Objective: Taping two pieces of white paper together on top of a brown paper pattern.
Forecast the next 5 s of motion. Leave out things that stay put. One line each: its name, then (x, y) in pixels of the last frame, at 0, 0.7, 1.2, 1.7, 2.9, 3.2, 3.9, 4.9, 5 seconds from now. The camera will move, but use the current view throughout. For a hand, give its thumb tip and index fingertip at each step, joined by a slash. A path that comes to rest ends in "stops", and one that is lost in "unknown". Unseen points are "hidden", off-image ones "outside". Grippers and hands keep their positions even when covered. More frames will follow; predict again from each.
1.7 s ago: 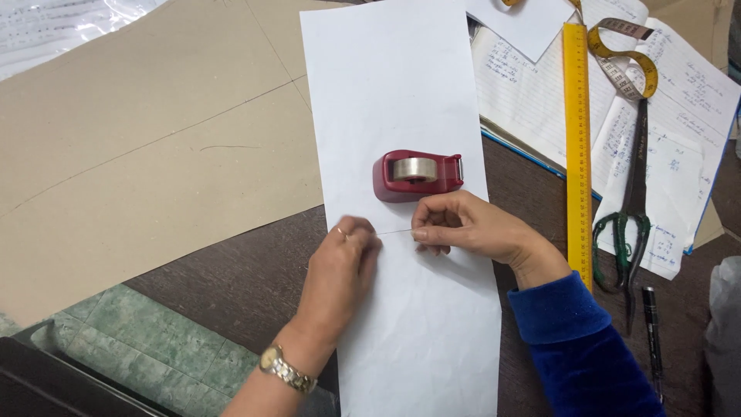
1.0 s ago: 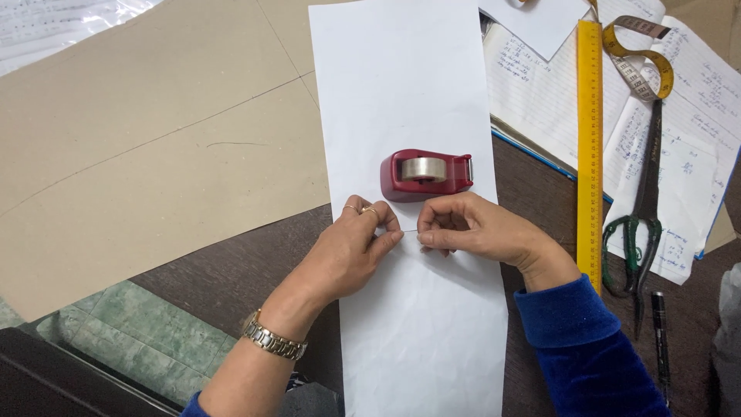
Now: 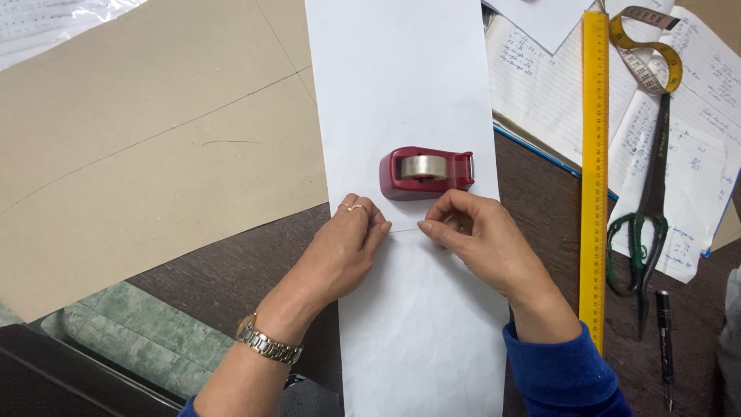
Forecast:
strip of clear tape: hidden hidden hidden hidden hidden hidden hidden (464, 164) (484, 165)
left hand: (381, 221)/(376, 233) (385, 219)/(377, 229) (383, 222)/(372, 229) (382, 226)/(369, 225) (384, 228)/(371, 229) (379, 230)/(378, 220) (349, 267)/(376, 231) (432, 197)/(428, 147) (432, 198)/(428, 148)
right hand: (424, 231)/(425, 225) (424, 228)/(425, 216) (424, 233)/(425, 220) (423, 234)/(425, 222) (423, 232)/(434, 224) (420, 231)/(433, 225) (424, 225)/(441, 229) (465, 162)/(477, 169) (493, 161)/(500, 172)

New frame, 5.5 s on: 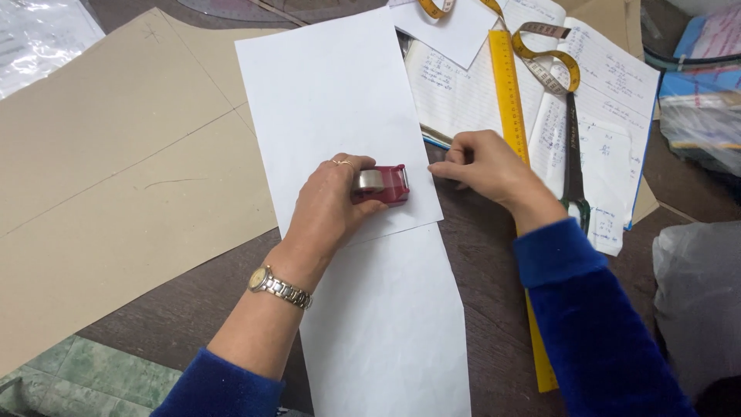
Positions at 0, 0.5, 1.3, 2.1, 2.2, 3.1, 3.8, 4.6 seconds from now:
strip of clear tape: (418, 173) (436, 247) (409, 298) (429, 232) (426, 230) (413, 231) stops
left hand: (380, 210)/(371, 164) (427, 262)/(412, 196) (397, 298)/(390, 303) (412, 239)/(405, 234) (407, 238)/(396, 221) (388, 233)/(391, 227) (389, 236)/(393, 230) (392, 238)/(395, 233)
right hand: (430, 171)/(449, 175) (452, 216)/(443, 257) (418, 300)/(410, 292) (446, 234)/(442, 219) (445, 232)/(444, 206) (429, 231)/(430, 214) (431, 232)/(434, 216) (431, 231)/(435, 219)

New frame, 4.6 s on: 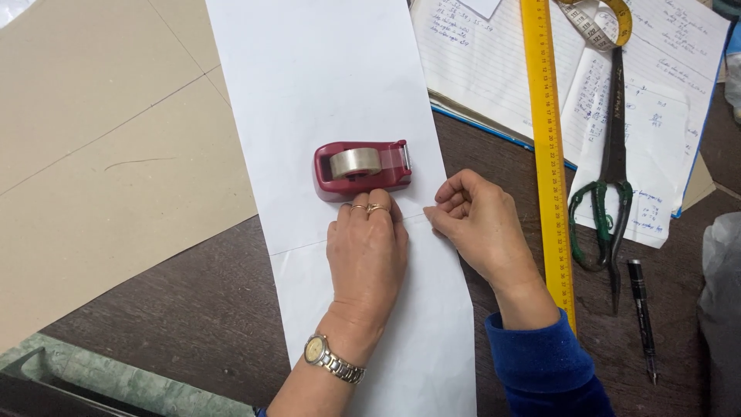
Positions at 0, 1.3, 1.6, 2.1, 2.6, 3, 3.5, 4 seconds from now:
joined white paper sheets: (359, 222) (359, 222) (359, 222) (359, 222) (359, 222) (374, 219) (404, 234) (398, 233)
left hand: (388, 224)/(391, 218) (377, 253)/(396, 214) (373, 258)/(391, 215) (332, 305)/(357, 262) (269, 367)/(266, 337) (351, 361)/(346, 372) (319, 322)/(328, 307) (86, 99)/(99, 102)
right hand: (433, 216)/(438, 202) (437, 211)/(444, 204) (435, 214)/(445, 205) (442, 210)/(445, 208) (463, 279)/(470, 267) (487, 280)/(492, 278) (549, 220)/(546, 211) (498, 247)/(492, 246)

